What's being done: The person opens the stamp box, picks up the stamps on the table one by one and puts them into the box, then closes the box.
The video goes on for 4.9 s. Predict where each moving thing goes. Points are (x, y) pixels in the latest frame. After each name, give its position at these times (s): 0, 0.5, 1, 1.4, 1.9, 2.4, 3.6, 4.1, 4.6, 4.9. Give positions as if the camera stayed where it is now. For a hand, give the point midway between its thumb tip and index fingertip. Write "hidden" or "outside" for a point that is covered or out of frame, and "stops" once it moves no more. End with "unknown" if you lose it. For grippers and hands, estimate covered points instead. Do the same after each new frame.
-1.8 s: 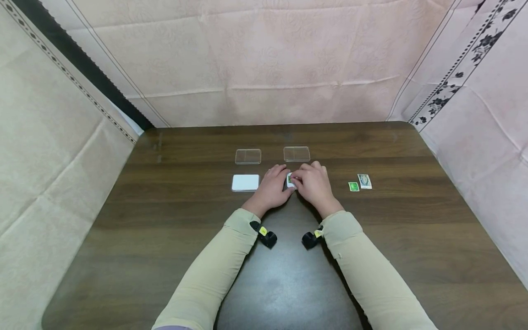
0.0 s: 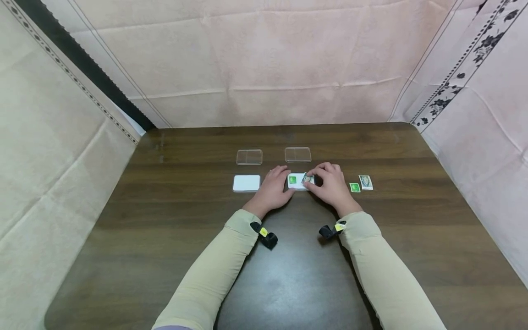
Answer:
right hand: (305, 180) (305, 180) (305, 180) (306, 180) (306, 180) (306, 179) (306, 176) (310, 169) (303, 180) (303, 180)

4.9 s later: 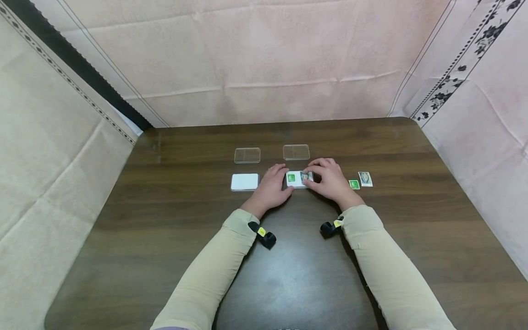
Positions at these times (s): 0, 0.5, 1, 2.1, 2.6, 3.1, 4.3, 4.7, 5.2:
white stamp with oval picture: (365, 179) (365, 179) (365, 179) (365, 179) (366, 178) (364, 175) (356, 167) stops
left hand: (289, 178) (289, 176) (279, 175) (231, 180) stops
right hand: (302, 178) (309, 165) (350, 157) (365, 177) (363, 178) (362, 176) (354, 163) stops

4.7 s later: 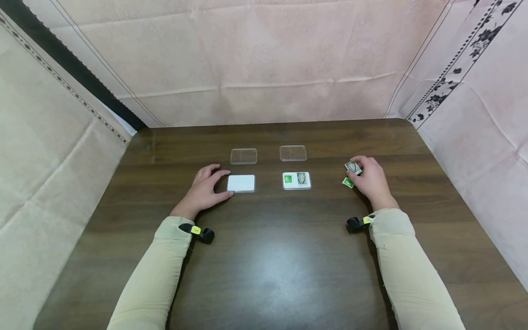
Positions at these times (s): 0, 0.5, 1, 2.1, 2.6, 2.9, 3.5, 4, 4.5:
white stamp with oval picture: (354, 168) (354, 168) (356, 163) (332, 158) (306, 163) (290, 165) (259, 175) (253, 176) (248, 178)
right hand: (349, 166) (349, 164) (354, 156) (332, 154) (304, 160) (289, 163) (258, 169) (253, 169) (246, 170)

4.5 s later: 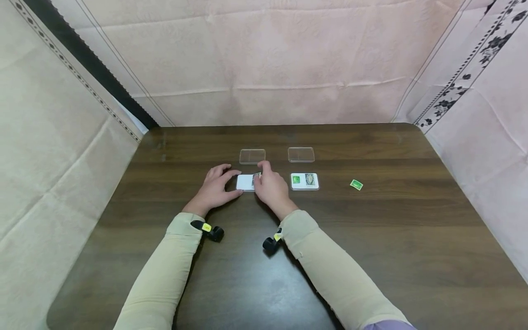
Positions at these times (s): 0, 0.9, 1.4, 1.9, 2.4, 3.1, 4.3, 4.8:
right hand: (255, 170) (253, 173) (254, 175) (253, 174) (261, 165) (328, 163) (355, 184) (355, 185)

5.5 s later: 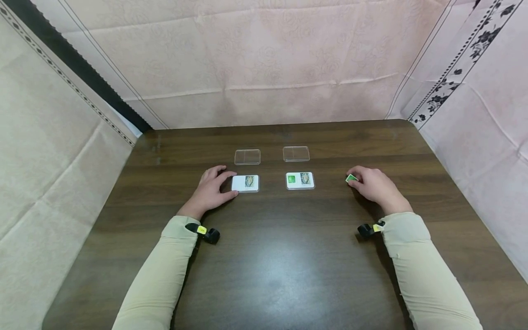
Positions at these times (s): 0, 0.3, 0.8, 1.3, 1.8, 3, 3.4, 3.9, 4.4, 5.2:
small green stamp: (351, 179) (347, 177) (336, 170) (323, 166) (306, 165) (263, 172) (250, 175) (240, 180) stops
right hand: (347, 179) (342, 175) (335, 168) (322, 164) (304, 162) (261, 171) (249, 173) (239, 176) (237, 178) (236, 181)

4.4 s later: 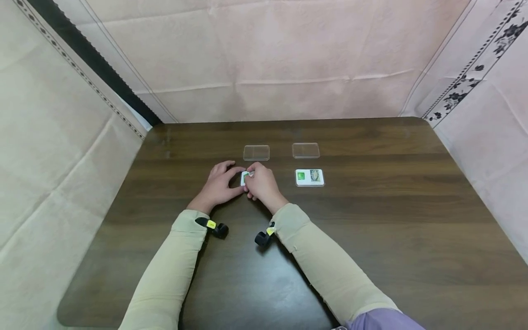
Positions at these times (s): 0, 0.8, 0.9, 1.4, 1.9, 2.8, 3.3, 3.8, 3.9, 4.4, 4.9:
clear plastic box lid: (257, 152) (257, 152) (257, 152) (257, 152) (257, 152) (257, 152) (257, 152) (256, 153) (257, 153) (257, 160) (258, 167)
right hand: (246, 174) (245, 177) (245, 177) (245, 173) (264, 154) (281, 142) (260, 148) (260, 153) (260, 153) (262, 160) (263, 168)

